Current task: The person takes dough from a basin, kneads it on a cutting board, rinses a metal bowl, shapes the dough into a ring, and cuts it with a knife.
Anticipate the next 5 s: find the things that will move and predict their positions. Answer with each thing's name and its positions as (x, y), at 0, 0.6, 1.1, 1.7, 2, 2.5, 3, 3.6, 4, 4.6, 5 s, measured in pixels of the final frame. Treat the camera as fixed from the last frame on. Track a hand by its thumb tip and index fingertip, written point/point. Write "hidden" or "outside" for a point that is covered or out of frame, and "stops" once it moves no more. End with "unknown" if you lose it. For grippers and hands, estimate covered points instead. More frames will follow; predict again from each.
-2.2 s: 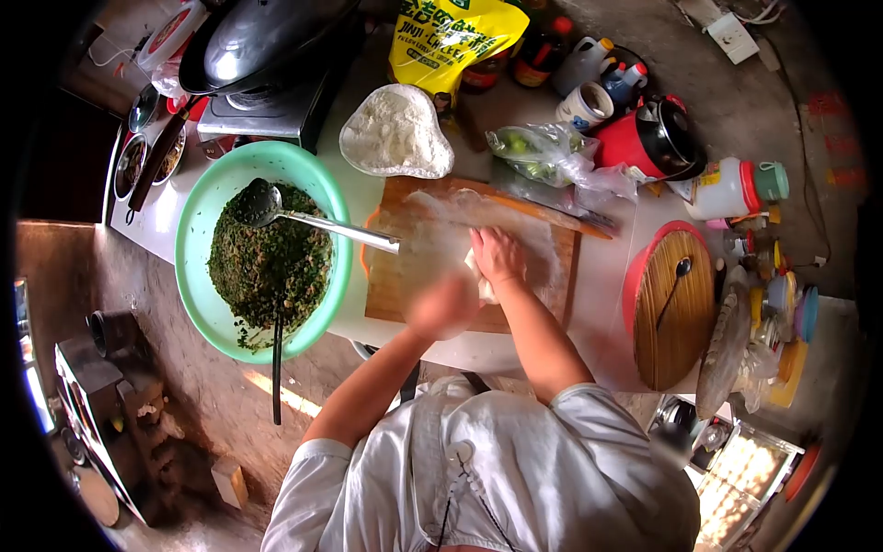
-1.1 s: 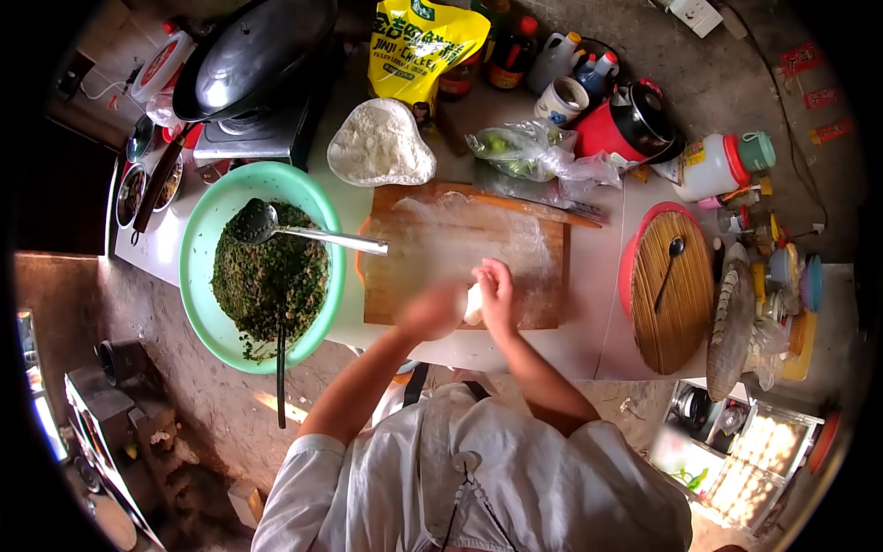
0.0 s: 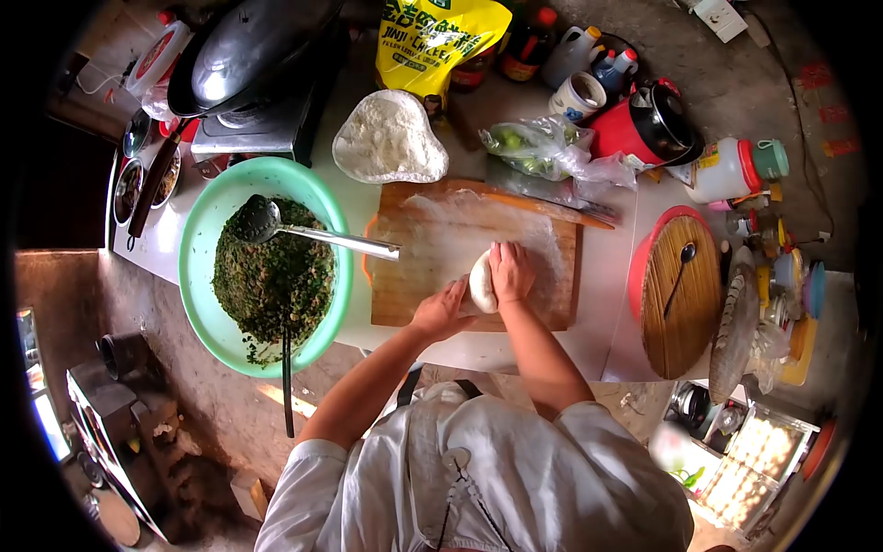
white dough ball: (486, 282) (476, 285) (535, 260) (548, 261) (511, 285) (533, 233) (522, 278) (496, 267) (506, 255) (478, 286) (483, 247)
left hand: (473, 316)/(467, 278) (481, 322)/(469, 288) (441, 296)/(437, 266) unknown
right hand: (494, 247)/(498, 251) (473, 263)/(483, 267) (562, 220)/(567, 220) (569, 225)/(579, 218) (515, 271)/(534, 263) (523, 242)/(546, 224) (505, 291)/(524, 268) (503, 248)/(515, 235) (508, 219)/(518, 221) (476, 270)/(491, 267) (483, 199)/(489, 210)

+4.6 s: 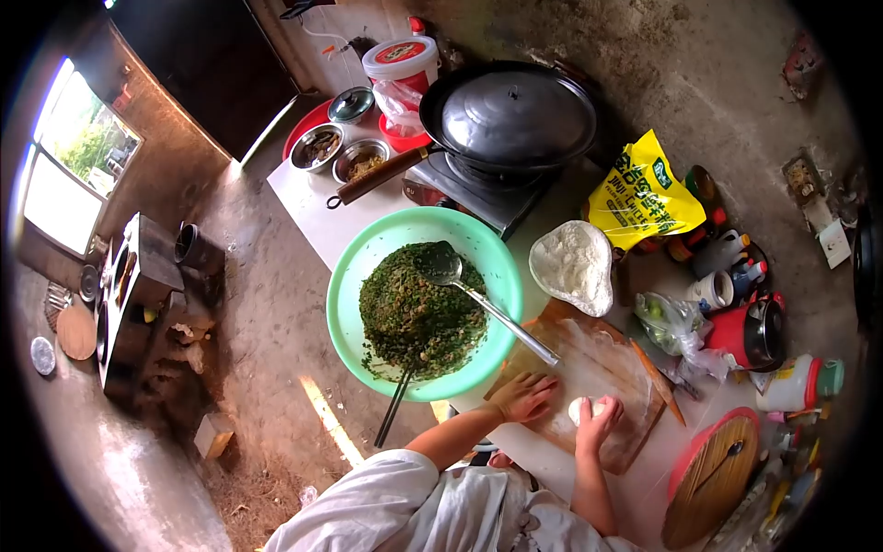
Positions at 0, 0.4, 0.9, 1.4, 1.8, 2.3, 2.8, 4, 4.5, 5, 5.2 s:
white dough ball: (584, 411) (598, 383) (577, 401) (596, 375) (593, 390) (601, 388) (600, 405) (578, 398) (591, 410) (590, 416) (576, 422)
right hand: (589, 399)/(601, 402) (618, 347)/(616, 357) (590, 389)/(595, 390) (611, 343)/(613, 350) (614, 372)/(620, 373) (616, 356)/(619, 358) (609, 378)/(614, 391) (579, 378)/(584, 376) (586, 378)/(590, 382) (615, 380)/(606, 399) (570, 402)/(582, 406)

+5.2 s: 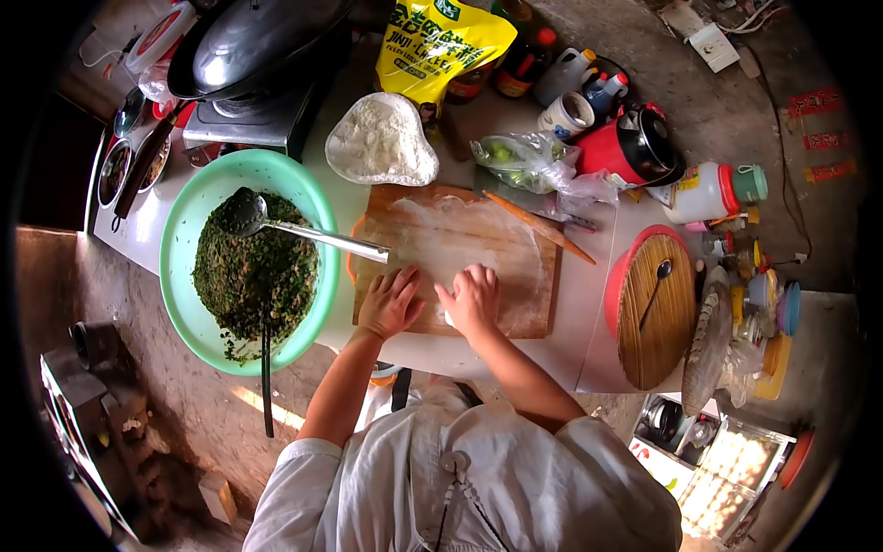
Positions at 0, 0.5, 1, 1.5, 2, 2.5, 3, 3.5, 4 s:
white dough ball: (459, 308) (481, 278) (467, 315) (481, 285) (486, 293) (486, 296) (450, 294) (527, 320) (526, 270)
right hand: (440, 289)/(457, 288) (479, 240)/(491, 247) (463, 296)/(478, 292) (487, 248)/(486, 258) (494, 263)/(501, 264) (494, 274)/(496, 276) (468, 262)/(470, 267) (540, 294)/(547, 295) (525, 261)/(536, 262)

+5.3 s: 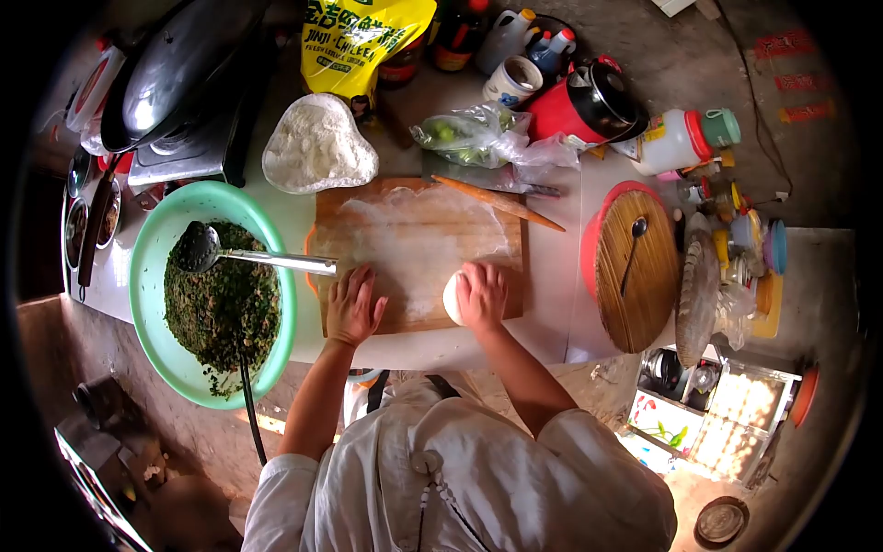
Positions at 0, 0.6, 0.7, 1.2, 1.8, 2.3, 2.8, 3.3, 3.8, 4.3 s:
white dough ball: (459, 297) (420, 290) (429, 294) (501, 242) (466, 283) (466, 283) (463, 279) (466, 281) (460, 275) (447, 264)
left hand: (381, 299)/(371, 276) (382, 300)/(371, 277) (382, 300)/(371, 277) (385, 303)/(371, 276) (389, 281)/(381, 261) (440, 258)/(439, 239) (399, 294)/(397, 269) (400, 274)/(399, 254) (401, 289)/(401, 272) (420, 272)/(415, 255)
right hand: (458, 272)/(468, 263) (417, 286)/(437, 269) (429, 285)/(448, 274) (514, 260)/(520, 256) (511, 282)/(512, 262) (512, 273)/(507, 251) (436, 301)/(444, 264) (486, 284)/(486, 258) (500, 277)/(502, 252) (453, 280)/(461, 244)

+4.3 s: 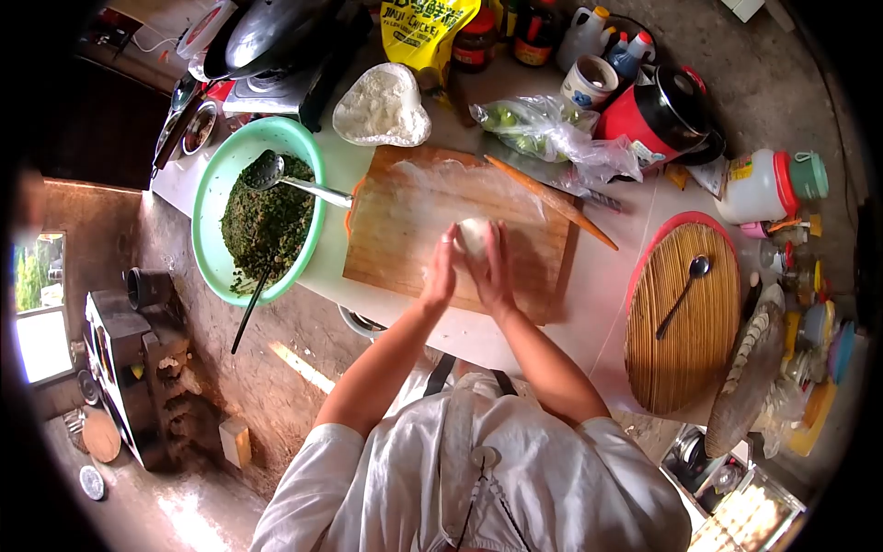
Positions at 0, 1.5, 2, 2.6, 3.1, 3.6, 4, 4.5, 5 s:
white dough ball: (473, 240) (422, 224) (447, 239) (432, 253) (435, 250) (435, 250) (435, 250) hidden hidden
glass lid with black knob: (183, 91) (183, 91) (183, 91) (183, 91) (183, 91) (183, 91) (183, 91) (179, 87) (170, 56)
left hand: (442, 238)/(450, 225) (392, 220)/(403, 214) (438, 246)/(435, 226) (274, 357)/(292, 352) (234, 422)/(241, 430) (150, 274)/(157, 275) (139, 168)/(145, 169) (172, 107)/(180, 106) (180, 100)/(188, 95)
right hand: (471, 255)/(493, 224) (422, 248)/(434, 218) (440, 254)/(459, 227) (416, 269)/(425, 233) (245, 338)/(255, 338) (132, 237)/(135, 235) (157, 114)/(161, 106) (167, 86)/(174, 78) (154, 55)/(162, 43)

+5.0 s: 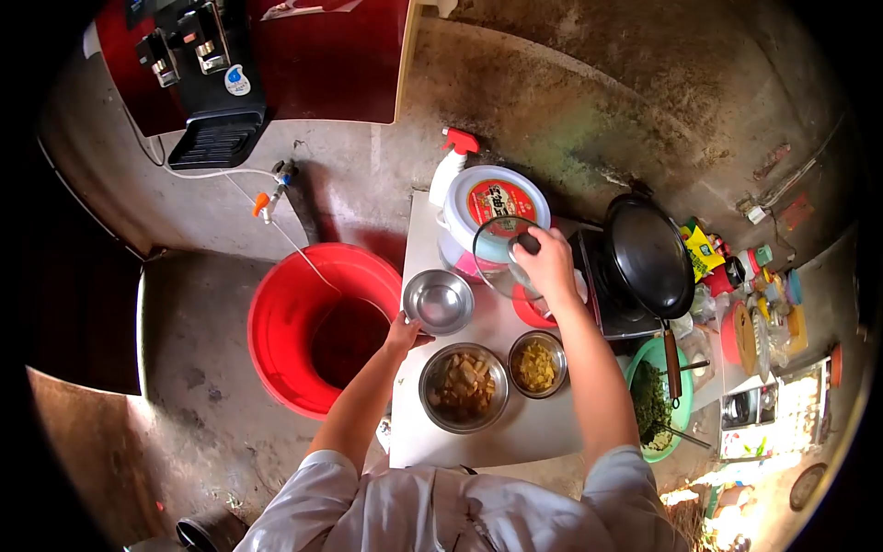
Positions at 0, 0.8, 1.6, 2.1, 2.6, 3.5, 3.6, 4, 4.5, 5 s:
glass lid with black knob: (515, 255) (500, 207) stops
empty stainless steel bowl: (437, 302) (394, 168) (403, 147) (407, 152) (406, 155) (497, 357) (543, 426) outside outside (732, 518)
left hand: (421, 320)/(417, 309) (360, 182)/(366, 186) (370, 153)/(377, 159) (373, 156)/(380, 160) (373, 161)/(381, 163) (451, 365)/(451, 328) (504, 439)/(509, 403) outside/(624, 549) outside/(683, 546) (734, 514)/(734, 507)
right hand: (518, 247)/(532, 230) (496, 20)/(483, 37) outside outside outside (563, 419)/(558, 407) (582, 474)/(579, 458) outside outside (729, 531)/(729, 528)

